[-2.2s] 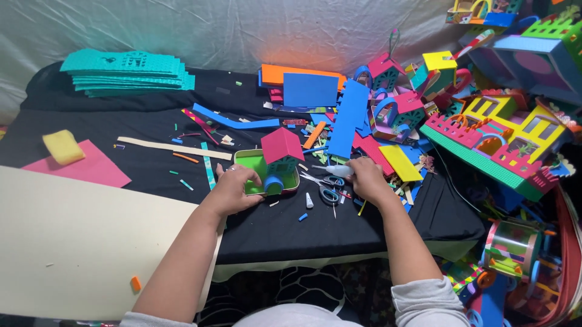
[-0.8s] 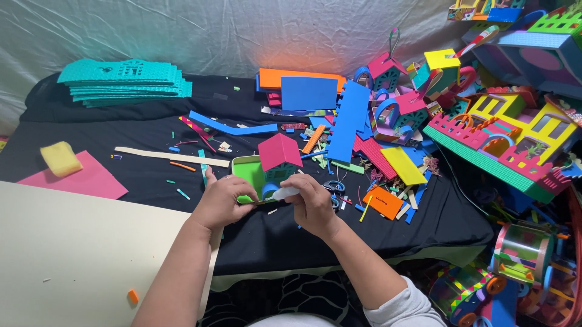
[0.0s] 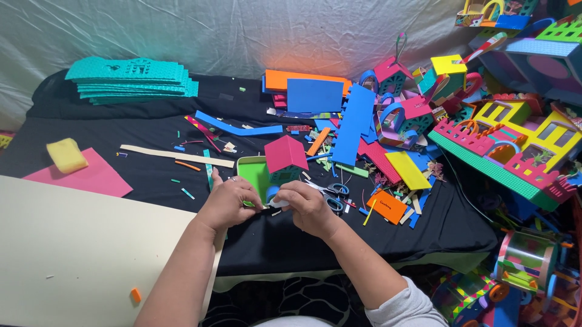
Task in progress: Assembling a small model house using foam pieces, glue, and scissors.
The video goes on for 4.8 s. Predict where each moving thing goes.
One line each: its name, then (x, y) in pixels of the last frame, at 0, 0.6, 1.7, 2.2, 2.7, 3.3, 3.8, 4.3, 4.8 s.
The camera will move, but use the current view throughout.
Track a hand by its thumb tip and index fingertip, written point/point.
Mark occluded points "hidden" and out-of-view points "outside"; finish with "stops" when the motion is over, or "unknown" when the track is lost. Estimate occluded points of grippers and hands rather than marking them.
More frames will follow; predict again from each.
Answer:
white glue bottle: (280, 203) (282, 202) (279, 205) (281, 203) (281, 204) (354, 173) (363, 175) (367, 175) (370, 178)
left hand: (256, 211)/(260, 211) (256, 211)/(260, 211) (257, 209)/(261, 208) (258, 208)/(261, 207) (259, 208)/(261, 206) (260, 204)/(260, 201) (264, 204)/(263, 190) (267, 205)/(259, 197) (267, 203)/(261, 197)
right hand: (280, 195)/(275, 198) (285, 194)/(277, 199) (285, 198)/(276, 207) (288, 197)/(278, 206) (288, 198)/(280, 206) (361, 177)/(359, 167) (371, 177)/(369, 169) (373, 177)/(374, 169) (371, 179)/(375, 170)

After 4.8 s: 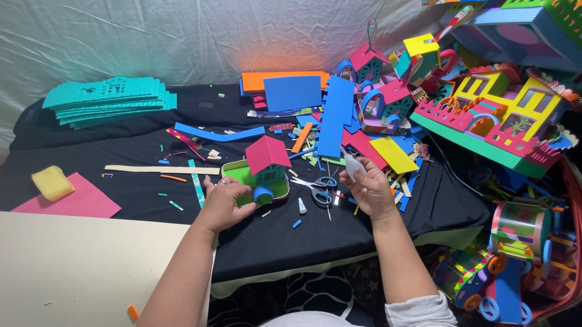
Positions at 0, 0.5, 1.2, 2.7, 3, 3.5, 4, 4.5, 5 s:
large cream foam sheet: (86, 272) (86, 272) (86, 272) (86, 272) (86, 272) (70, 282) (92, 228) (103, 235) (103, 235)
left hand: (256, 205)/(250, 200) (240, 188)/(235, 178) (244, 195)/(252, 190) (203, 136)/(186, 145) (188, 132)/(172, 138) outside (17, 285)/outside (121, 201)/(82, 191) (182, 158)/(164, 145)
right hand: (354, 169)/(357, 159) (359, 166)/(353, 153) (341, 172)/(356, 157) (311, 143)/(304, 131) (299, 153)/(295, 144) (198, 281)/(183, 286) (214, 224)/(191, 225) (289, 226)/(279, 225) (307, 212)/(304, 209)

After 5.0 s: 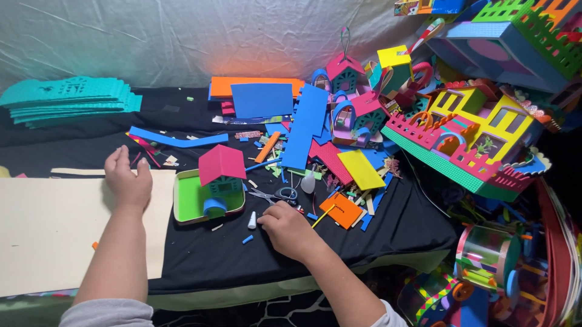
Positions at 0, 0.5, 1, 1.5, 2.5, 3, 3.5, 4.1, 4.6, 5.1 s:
thin orange foam strip: hidden hidden hidden hidden (238, 143) (245, 111) (243, 131) (224, 147) (210, 149) (213, 153)
left hand: (143, 162)/(124, 147) (151, 159)/(133, 146) (145, 149)/(118, 151) (142, 145)/(125, 142) (152, 147)/(145, 148) (151, 148)/(145, 148) (154, 151)/(148, 149) (196, 150)/(193, 132) (201, 151)/(203, 148) (210, 161)/(212, 154)
right hand: (263, 227)/(259, 223) (270, 225)/(261, 220) (265, 214)/(262, 212) (249, 143)/(246, 136) (243, 149)/(245, 148) (246, 120)/(242, 118) (243, 142)/(244, 134) (228, 149)/(229, 144) (219, 150)/(216, 144) (215, 155)/(214, 146)

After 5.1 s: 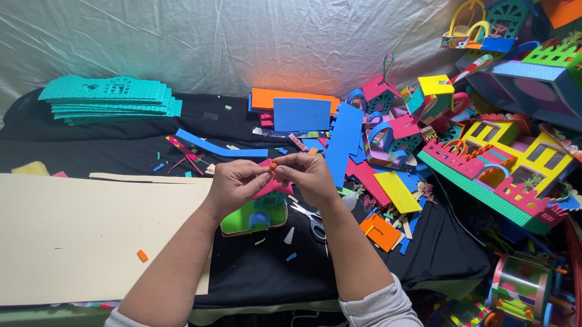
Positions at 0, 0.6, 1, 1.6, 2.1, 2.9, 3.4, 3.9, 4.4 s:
scissors with blue-black handles: (312, 218) (312, 218) (312, 218) (313, 217) (317, 217) (321, 223) (331, 211) (300, 210) (295, 209)
thin orange foam strip: (273, 167) (271, 169) (267, 171) (251, 155) (250, 158) (258, 166) (272, 178) (282, 187) (280, 184)
left hand: (271, 176)/(274, 168) (273, 178)/(273, 177) (266, 175)/(271, 180) (258, 164)/(257, 165) (256, 163)/(256, 160) (259, 169)/(259, 165) (270, 179)/(271, 179) (279, 190)/(284, 188) (278, 183)/(282, 183)
right hand: (274, 169)/(272, 160) (272, 169)/(273, 161) (270, 171)/(267, 169) (323, 231)/(318, 215) (331, 229)/(322, 206) (338, 231)/(327, 211) (334, 218)/(328, 197) (289, 229)/(295, 203) (289, 223)/(294, 199)

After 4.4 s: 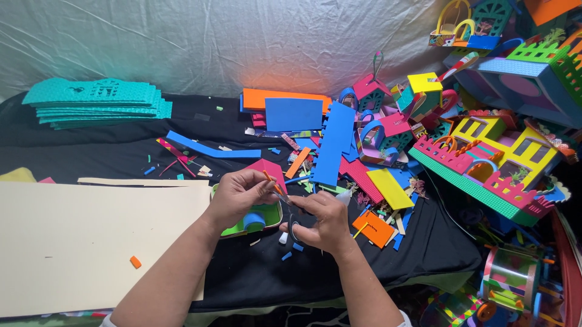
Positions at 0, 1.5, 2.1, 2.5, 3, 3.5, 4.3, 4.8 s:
scissors with blue-black handles: (290, 208) (295, 210) (316, 217) stops
thin orange foam strip: (274, 183) (273, 183) (261, 174) (286, 158) (273, 165) (293, 156) hidden hidden
long blue foam strip: (214, 153) (214, 153) (214, 153) (214, 153) (215, 151) (207, 121) (281, 158) (286, 159)
left hand: (272, 183)/(276, 183) (272, 180)/(274, 182) (260, 176)/(259, 174) (178, 143)/(152, 137) (197, 146)/(177, 151) (187, 127)/(180, 129) (274, 168)/(273, 162) (281, 176)/(281, 162)
right hand: (284, 223)/(288, 198) (288, 215)/(292, 196) (261, 185)/(261, 165) (287, 161)/(284, 156) (278, 169)/(275, 163) (286, 163)/(285, 161) (279, 171)/(282, 168) (282, 171)/(284, 168)

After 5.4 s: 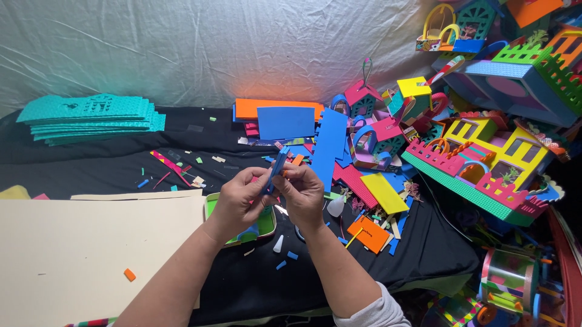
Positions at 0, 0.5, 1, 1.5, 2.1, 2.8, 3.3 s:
thin orange foam strip: hidden (303, 173) (294, 174) (291, 175) (298, 175) (306, 175) (316, 206)
long blue foam strip: (276, 169) (278, 176) (280, 172) (280, 173) (276, 172) (282, 177) (291, 193)
left hand: (275, 195)/(278, 175) (264, 193)/(274, 174) (263, 189)/(274, 170) (263, 187)/(273, 163) (265, 182)/(259, 170) (257, 187)/(262, 179) (267, 206)/(280, 189)
right hand: (273, 177)/(282, 176) (296, 173)/(300, 172) (293, 172)/(293, 168) (292, 176)/(294, 173) (296, 172)/(300, 171) (299, 179)/(304, 177) (305, 195)/(311, 196)

